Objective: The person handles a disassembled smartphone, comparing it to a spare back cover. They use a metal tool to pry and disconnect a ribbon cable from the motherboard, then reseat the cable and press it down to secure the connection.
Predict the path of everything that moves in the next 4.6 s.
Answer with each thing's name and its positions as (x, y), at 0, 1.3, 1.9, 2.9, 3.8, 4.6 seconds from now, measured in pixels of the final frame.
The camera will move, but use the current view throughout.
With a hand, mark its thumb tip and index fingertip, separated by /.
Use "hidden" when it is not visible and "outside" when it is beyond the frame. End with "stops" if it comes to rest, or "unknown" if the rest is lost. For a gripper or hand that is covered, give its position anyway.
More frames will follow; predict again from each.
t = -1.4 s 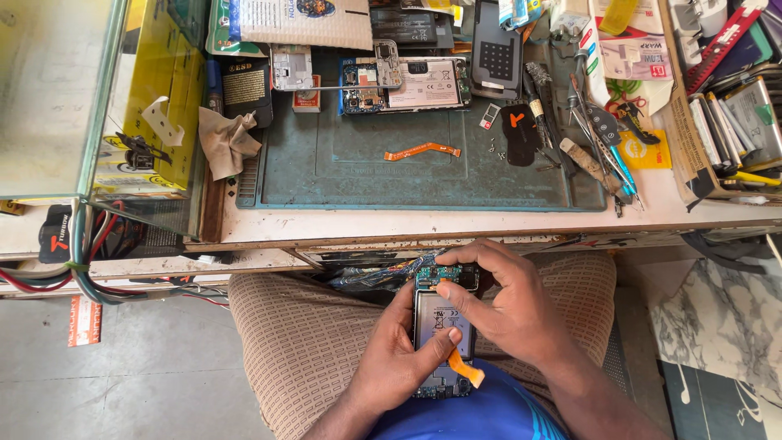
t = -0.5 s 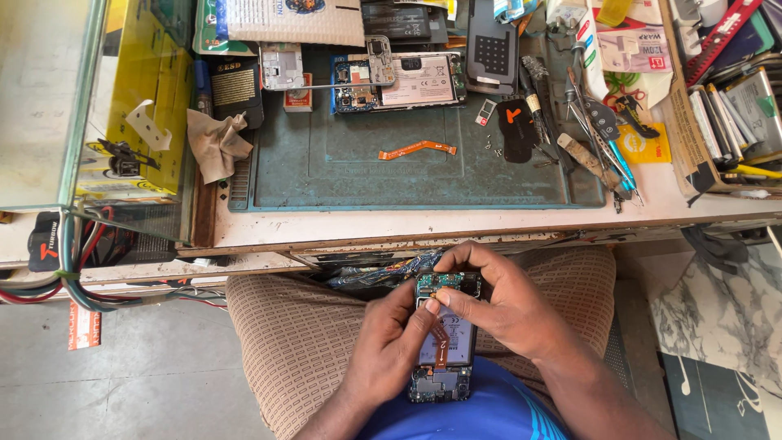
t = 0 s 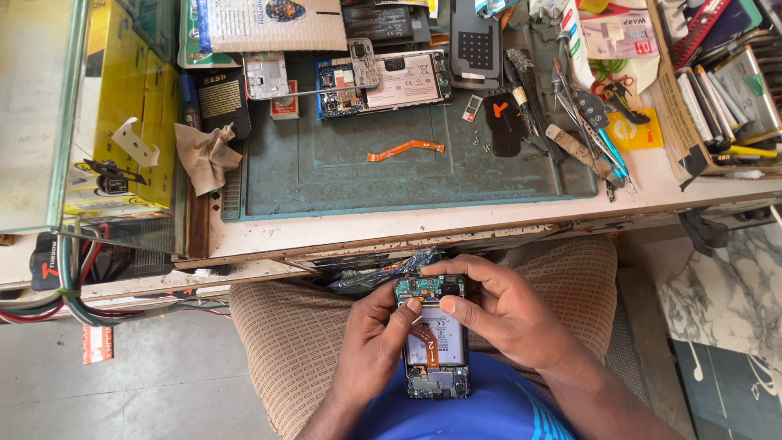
left hand: (416, 302)/(431, 298) (407, 299)/(411, 285) (407, 302)/(408, 289) (386, 300)/(405, 271) (396, 293)/(407, 278) (395, 294)/(403, 276)

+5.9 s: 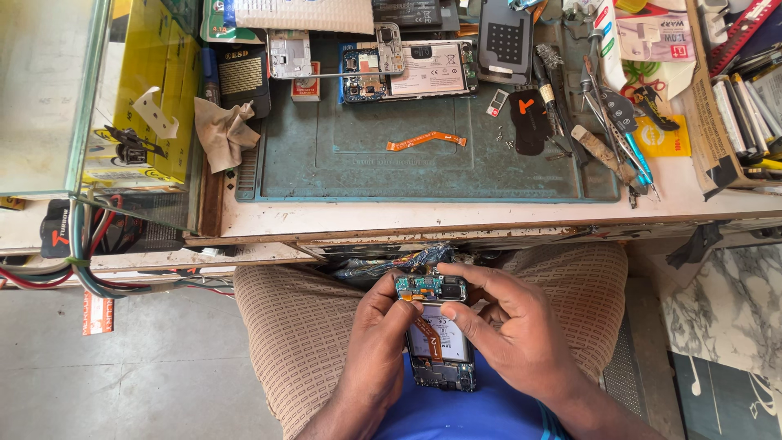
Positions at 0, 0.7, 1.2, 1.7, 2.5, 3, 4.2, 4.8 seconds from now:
opened smartphone with exposed battery and boards: (437, 332) (436, 331) (435, 332) (436, 332) (440, 324) (439, 324) (400, 308) (387, 289)
narrow orange ribbon cable: (426, 138) (426, 138) (426, 138) (426, 138) (426, 138) (426, 138) (412, 137) (426, 160)
left hand: (416, 303)/(426, 279) (414, 299)/(421, 271) (414, 295)/(423, 273) (413, 295)/(421, 273) (424, 295)/(430, 282) (425, 288)/(432, 282) (375, 277)/(421, 257) (357, 266)/(400, 235)
right hand: (445, 312)/(442, 267) (442, 310)/(436, 265) (439, 310)/(435, 266) (439, 310)/(435, 266) (452, 293)/(442, 257) (451, 294)/(442, 260) (446, 144)/(452, 122) (461, 169)/(464, 160)

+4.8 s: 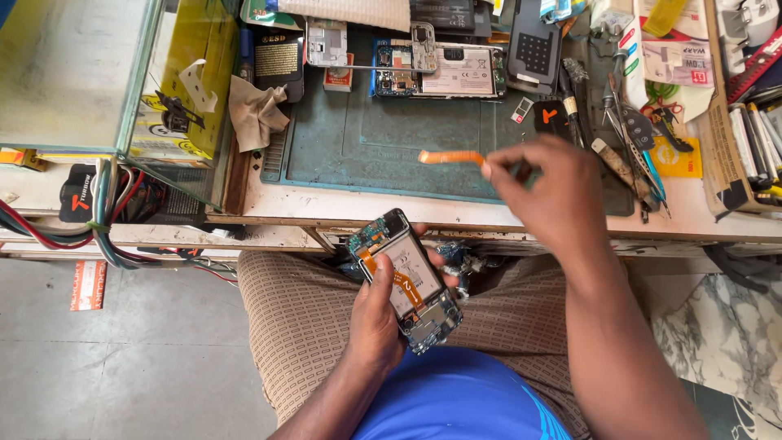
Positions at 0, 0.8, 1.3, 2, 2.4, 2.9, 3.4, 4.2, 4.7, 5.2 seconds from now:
narrow orange ribbon cable: (453, 156) (399, 264) (403, 261) (399, 260) (397, 260) (401, 263) stops
left hand: (378, 254)/(419, 228) (405, 256)/(406, 221) (413, 254)/(411, 218) (411, 252)/(407, 218) (409, 253)/(406, 218) (414, 256)/(409, 220) (415, 260)/(409, 223) (421, 262)/(416, 225) stops
right hand: (485, 169)/(490, 160) (472, 274)/(470, 260) (449, 297)/(441, 275) (431, 295)/(435, 269) (435, 300)/(439, 271) (438, 297)/(435, 273) (438, 296)/(436, 275) (443, 296)/(444, 278) stops

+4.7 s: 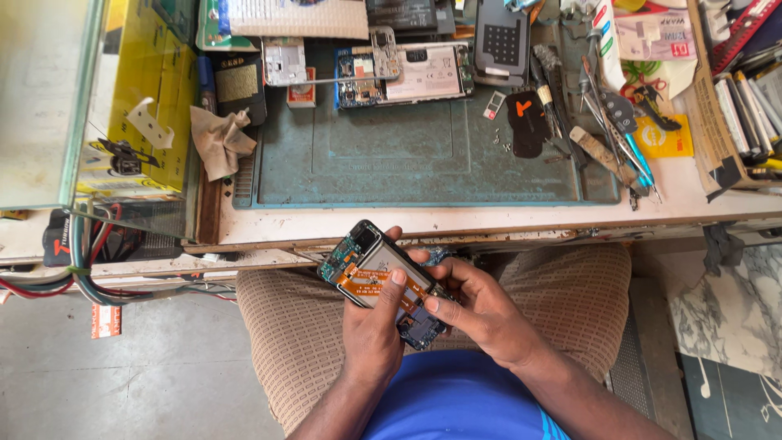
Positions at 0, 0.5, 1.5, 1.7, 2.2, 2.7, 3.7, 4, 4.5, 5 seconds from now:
opened smartphone with exposed battery and boards: (386, 284) (388, 284) (385, 285) (384, 284) (387, 277) (391, 274) (476, 330) (476, 327) (459, 312) (450, 317)
narrow orange ribbon cable: (384, 276) (383, 276) (384, 278) (382, 277) (383, 272) (385, 269) (471, 322) (469, 321) (460, 306) (451, 313)
left hand: (398, 273)/(392, 234) (394, 275)/(393, 235) (400, 276)/(393, 235) (397, 273)/(388, 232) (393, 266)/(380, 224) (396, 264)/(382, 224) (448, 318)/(471, 309) (434, 335)/(458, 306) (424, 328)/(427, 276) (427, 308)/(428, 270)
right hand: (431, 304)/(431, 282) (431, 300)/(434, 282) (426, 302)/(430, 284) (427, 302)/(427, 275) (434, 306)/(438, 275) (434, 297)/(433, 276) (502, 317)/(492, 298) (506, 315)/(496, 297) (503, 332)/(500, 313) (474, 329)/(480, 297)

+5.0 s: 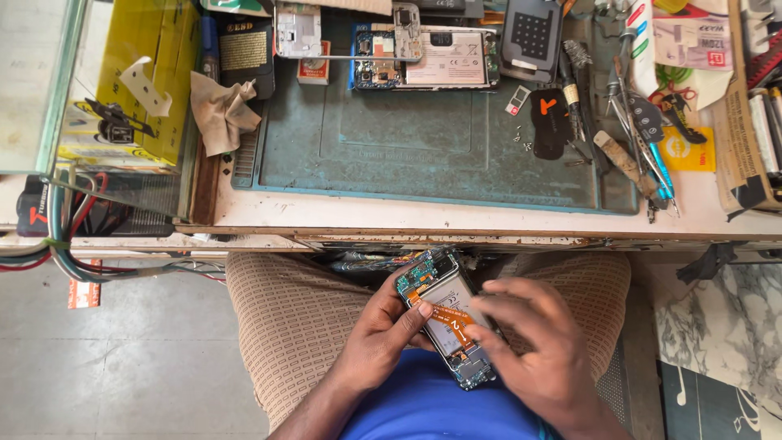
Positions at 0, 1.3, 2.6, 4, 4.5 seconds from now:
opened smartphone with exposed battery and boards: (448, 318) (450, 320) (455, 332) stops
narrow orange ribbon cable: (450, 313) (450, 314) (457, 332) stops
left hand: (426, 307)/(427, 266) (427, 301)/(434, 270) (439, 325)/(451, 293) (431, 318)/(442, 300) (430, 321)/(444, 293)
right hand: (474, 333)/(483, 301) (463, 329)/(473, 318) (478, 340)/(479, 303) stops

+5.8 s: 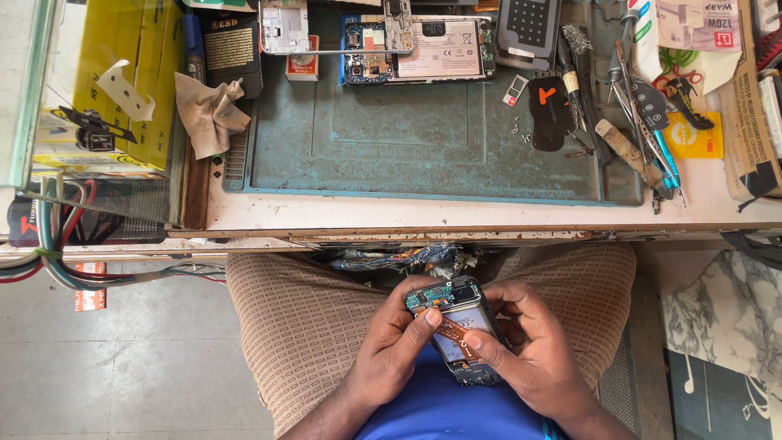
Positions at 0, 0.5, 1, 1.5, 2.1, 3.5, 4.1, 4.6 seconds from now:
narrow orange ribbon cable: (456, 326) (456, 328) (456, 326) (454, 324) (457, 320) (457, 316) stops
left hand: (434, 314)/(447, 291) (434, 318)/(447, 291) (431, 314)/(445, 292) (431, 310)/(440, 295) (433, 307)/(445, 281) (447, 311)/(444, 266) stops
right hand: (475, 339)/(478, 299) (475, 341)/(479, 300) (475, 338)/(479, 300) (473, 337)/(478, 297) (476, 331)/(481, 293) (474, 323)/(478, 280) stops

